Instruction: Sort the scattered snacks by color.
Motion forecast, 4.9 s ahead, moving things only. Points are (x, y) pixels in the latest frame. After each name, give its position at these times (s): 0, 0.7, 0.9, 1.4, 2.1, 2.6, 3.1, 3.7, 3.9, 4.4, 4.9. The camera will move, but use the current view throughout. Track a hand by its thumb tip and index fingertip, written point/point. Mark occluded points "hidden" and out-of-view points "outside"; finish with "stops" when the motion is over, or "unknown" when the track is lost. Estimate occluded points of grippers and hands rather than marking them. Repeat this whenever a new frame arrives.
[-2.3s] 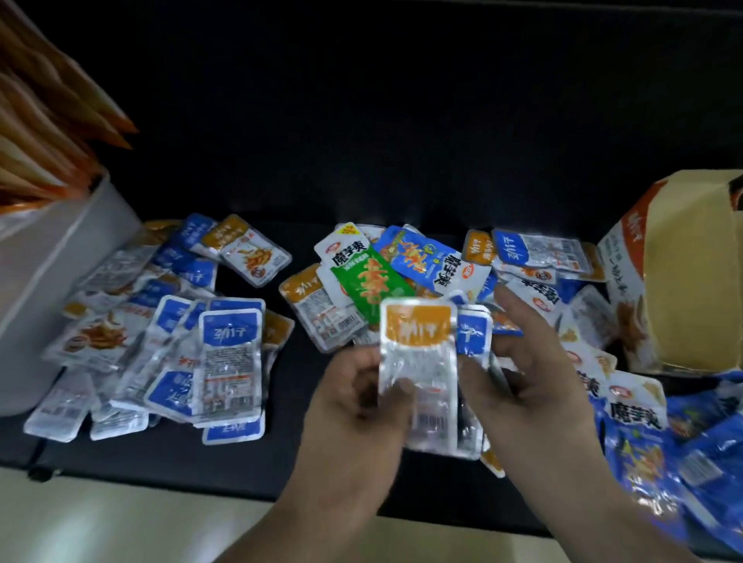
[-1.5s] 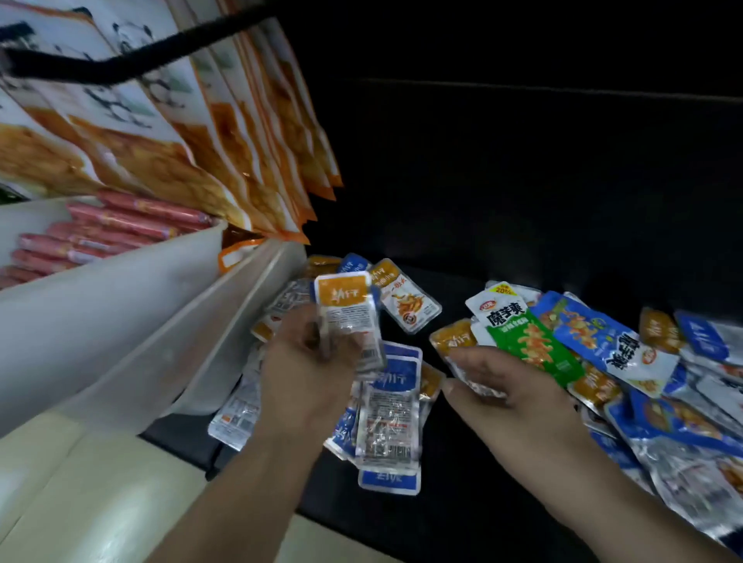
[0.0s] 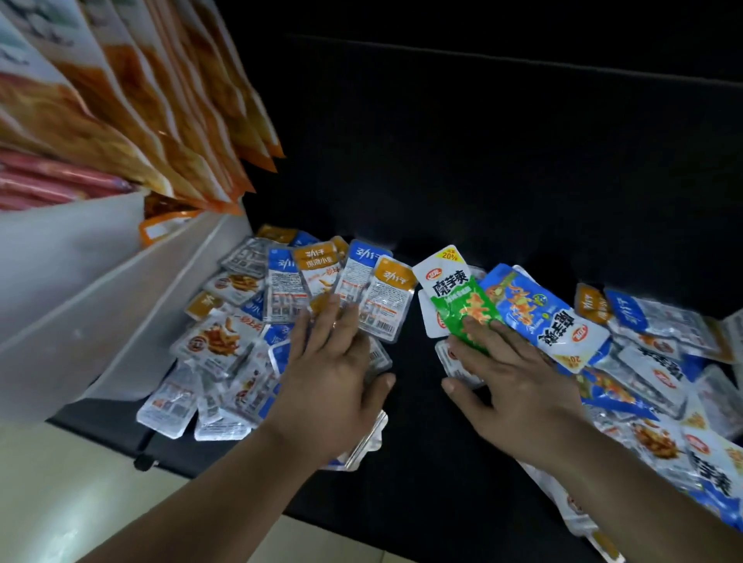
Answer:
green konjac snack packet: (460, 297) (550, 316) (561, 317) (564, 316) (572, 325) (572, 325) (572, 325) (596, 338) (592, 337) (585, 341) (574, 341)
orange and white fish snack packet: hidden (475, 361) (482, 356) (487, 401) (470, 375) (468, 399) (286, 271) (278, 286) stops
orange and white fish snack packet: hidden (535, 366) (535, 366) (541, 367) (588, 345) (471, 342) (316, 273) (320, 286) stops
orange and white fish snack packet: hidden hidden hidden (470, 278) (470, 278) (470, 278) (470, 278) (467, 294) (463, 295) (431, 327) (318, 288)
blue konjac snack packet: (546, 318) (482, 308) (492, 298) (531, 327) (531, 327) (504, 332) (486, 335) (495, 335) stops
left hand: (387, 376)/(361, 347) (487, 359)/(444, 297) (503, 384)/(472, 286) (498, 410)/(477, 405) (478, 376)/(475, 370) (476, 375)/(480, 347) (323, 304)/(311, 268) (458, 344)/(452, 302) (458, 342)/(447, 310) (417, 323)/(409, 313) (306, 304)/(269, 274)
right hand: (448, 377)/(444, 337) (525, 378)/(565, 313) (530, 388)/(577, 314) (542, 385)/(554, 342) (625, 339)/(609, 339) (530, 364)/(504, 344) (455, 332)/(460, 311) (518, 367)/(517, 333) (512, 368)/(514, 333) (499, 377)/(504, 323) (465, 355)/(465, 316)

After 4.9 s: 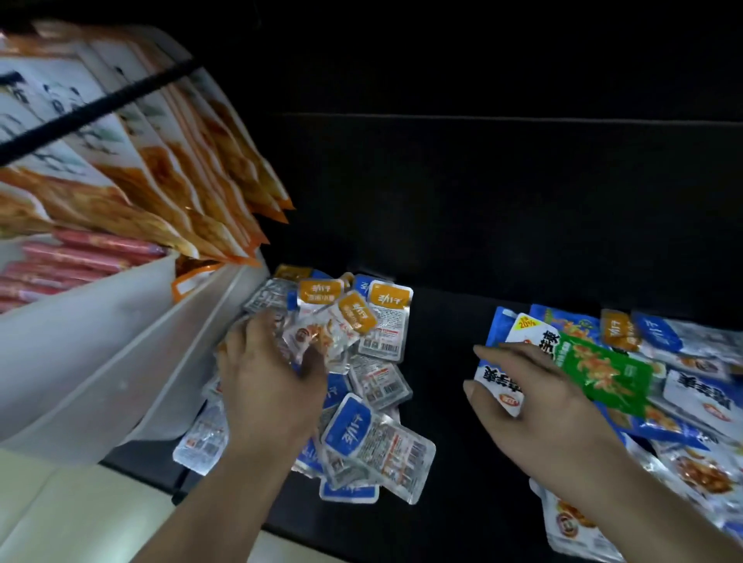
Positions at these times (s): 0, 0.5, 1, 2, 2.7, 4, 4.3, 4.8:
green konjac snack packet: (583, 363) (583, 363) (583, 363) (583, 363) (583, 363) (608, 446) (604, 451) (562, 428)
orange and white fish snack packet: (331, 326) (411, 354) stops
bunch of blue and white fish snack packets: hidden (607, 497) (620, 481) (566, 430) (318, 330) (343, 337) stops
blue konjac snack packet: (502, 362) (504, 364) (504, 364) (504, 364) (504, 364) (482, 379) (484, 379) (506, 421)
left hand: (319, 344)/(285, 319) (537, 456)/(526, 411) (595, 531)/(565, 452) (531, 457)/(570, 461) (341, 382)/(314, 340) (583, 457)/(565, 373) (583, 488)/(570, 417) (561, 444)/(556, 429)
right hand: (470, 387)/(469, 347) (659, 460)/(665, 392) (732, 540)/(714, 473) (608, 439)/(594, 458) (461, 435)/(460, 408) (628, 484)/(618, 424) (639, 474)/(648, 455) (731, 475)/(724, 440)

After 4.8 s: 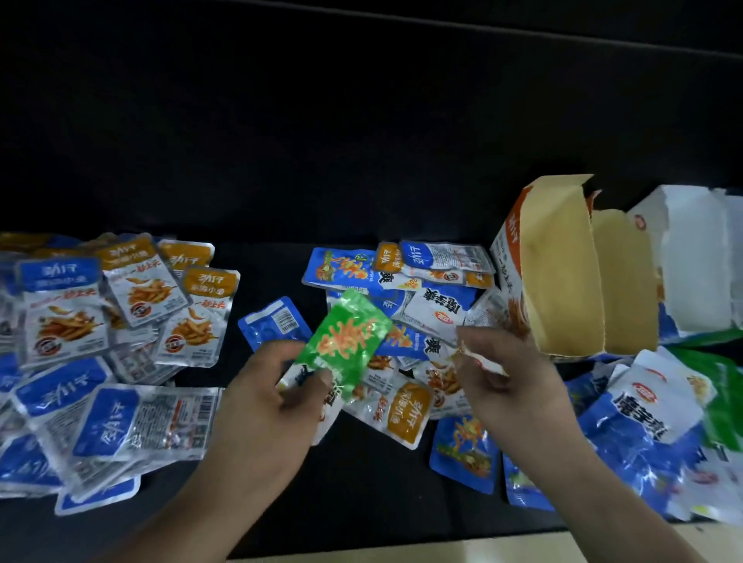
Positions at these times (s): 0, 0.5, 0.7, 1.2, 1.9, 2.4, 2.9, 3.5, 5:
green konjac snack packet: (337, 358) (409, 458) (446, 444) (493, 446) (552, 495) (625, 509) outside (685, 407) (667, 408)
blue konjac snack packet: (276, 331) (276, 331) (276, 331) (276, 331) (276, 331) (276, 331) (276, 331) (276, 331) (319, 423)
pair of blue konjac snack packets: (493, 453) (493, 453) (511, 426) (536, 423) (518, 411) (624, 401) (628, 453) (622, 470) hidden
left hand: (327, 373)/(320, 360) (416, 505)/(390, 494) (449, 479)/(428, 464) (477, 480)/(462, 433) (514, 466)/(516, 410) (608, 469)/(619, 389) (593, 413)/(596, 371) (601, 453)/(623, 419) (306, 439)/(297, 377)
right hand: (462, 362)/(455, 334) (520, 435)/(536, 402) (508, 451)/(538, 400) (516, 426)/(539, 394) (531, 444)/(558, 380) (610, 461)/(658, 402) outside (658, 405)/(690, 379) (363, 395)/(379, 337)

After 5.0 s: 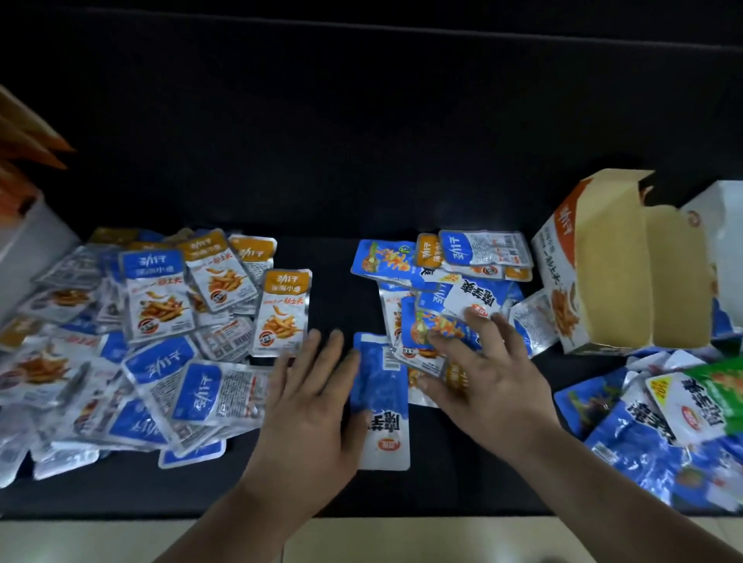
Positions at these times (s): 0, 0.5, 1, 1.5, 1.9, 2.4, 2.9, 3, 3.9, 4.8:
blue konjac snack packet: (381, 400) (424, 443) (541, 431) (557, 436) (557, 436) (557, 436) (557, 436) (557, 436) (558, 430) (588, 410)
orange and white fish snack packet: (439, 383) (441, 384) (436, 389) (284, 379) (276, 396) stops
blue and white fish snack packet: (499, 367) (499, 367) (499, 367) (496, 367) (497, 355) (495, 353) (510, 351) (458, 377) (257, 361) (257, 361)
blue konjac snack packet: (395, 262) (395, 262) (395, 262) (395, 262) (395, 262) (395, 262) (395, 262) (395, 262) (395, 262) (394, 327)
blue konjac snack packet: (439, 326) (448, 331) (448, 331) (448, 331) (448, 331) (448, 331) (448, 331) (448, 331) (448, 331) (479, 405)
left hand: (368, 415)/(356, 360) (413, 493)/(402, 440) (437, 472)/(458, 414) (335, 453)/(308, 412) (386, 462)/(382, 420) (392, 465)/(399, 426) (417, 429)/(410, 368) (423, 427)/(405, 345) (424, 397)/(430, 328) (464, 449)/(445, 386)
right hand: (420, 377)/(431, 325) (439, 465)/(427, 433) (493, 454)/(503, 419) (475, 399)/(494, 371) (499, 361)/(507, 372) (488, 365)/(495, 359) (535, 349)/(533, 354) (489, 359)/(488, 363) (463, 420)/(495, 342) (539, 438)/(550, 406)

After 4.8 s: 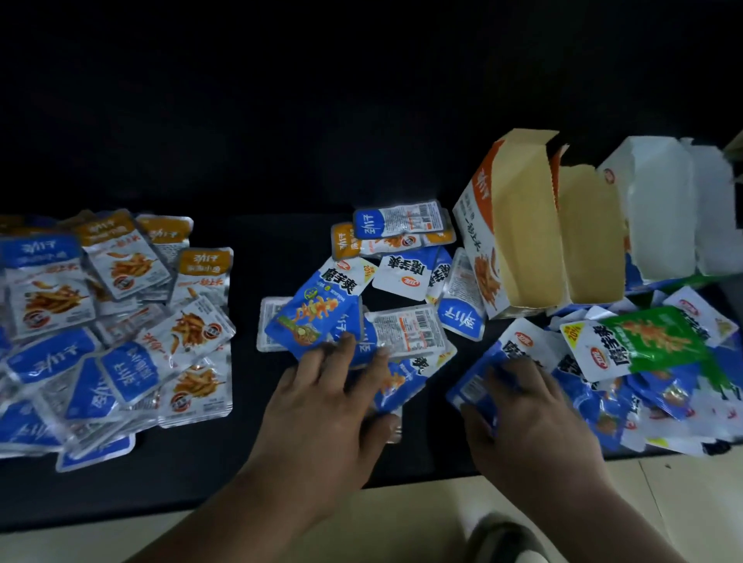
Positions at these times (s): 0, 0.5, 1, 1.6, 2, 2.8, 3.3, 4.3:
blue konjac snack packet: (322, 303) (344, 305) (317, 286) (498, 373) (536, 357) (533, 371) (533, 371) hidden
blue konjac snack packet: (406, 374) (377, 396) (373, 397) (383, 393) (383, 393) (397, 381) (394, 391) hidden
bunch of blue-topped silver packets: (348, 329) (348, 329) (348, 329) (344, 341) (380, 309) (310, 327) (312, 358) (454, 354)
left hand: (387, 418)/(373, 358) (357, 354)/(330, 295) (283, 315)/(298, 299) (307, 397)/(315, 335) (366, 358)/(362, 295) (319, 362)/(295, 342) (313, 399)/(292, 359) (485, 402)/(451, 363)
right hand: (461, 401)/(476, 369) (357, 394)/(371, 323) (356, 398)/(371, 333) (505, 366)/(515, 337) (466, 394)/(463, 373) (386, 404)/(403, 365) (361, 416)/(378, 387) (555, 393)/(576, 363)

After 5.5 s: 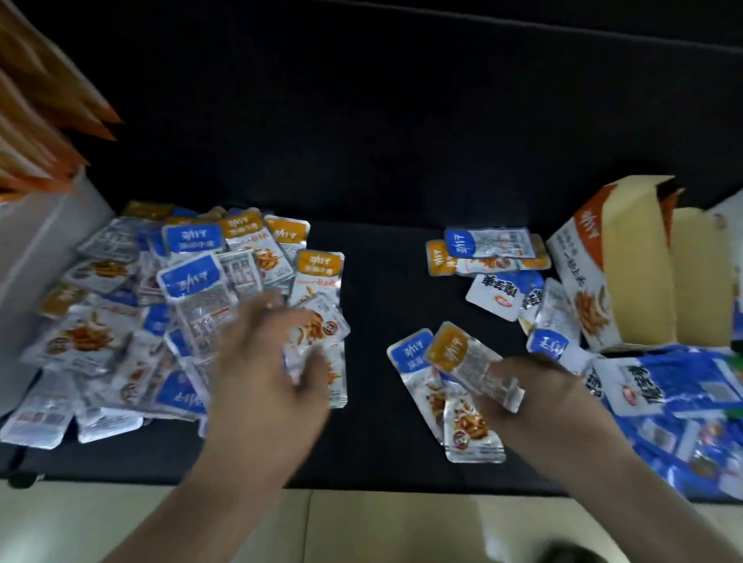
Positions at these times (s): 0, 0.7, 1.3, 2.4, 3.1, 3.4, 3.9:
bunch of orange and blue fish snack packets: (464, 371) (475, 338) (381, 336) (206, 293) stops
blue-topped silver packet: (553, 322) (553, 322) (553, 322) (553, 322) (541, 342) (531, 355) (524, 349)
small heap of blue and orange packets: (489, 251) (489, 251) (489, 251) (489, 251) (454, 271) (442, 304) (433, 313)
left hand: (323, 351)/(313, 318) (490, 368)/(482, 355) (376, 357)/(370, 332) (435, 380)/(437, 334) (483, 368)/(523, 326) (464, 392)/(481, 396) (458, 359)/(455, 323)
right hand: (481, 397)/(485, 375) (501, 395)/(491, 374) (409, 369)/(400, 320) (496, 342)/(499, 291) (541, 397)/(545, 360) (518, 386)/(532, 355) (514, 379)/(516, 358)

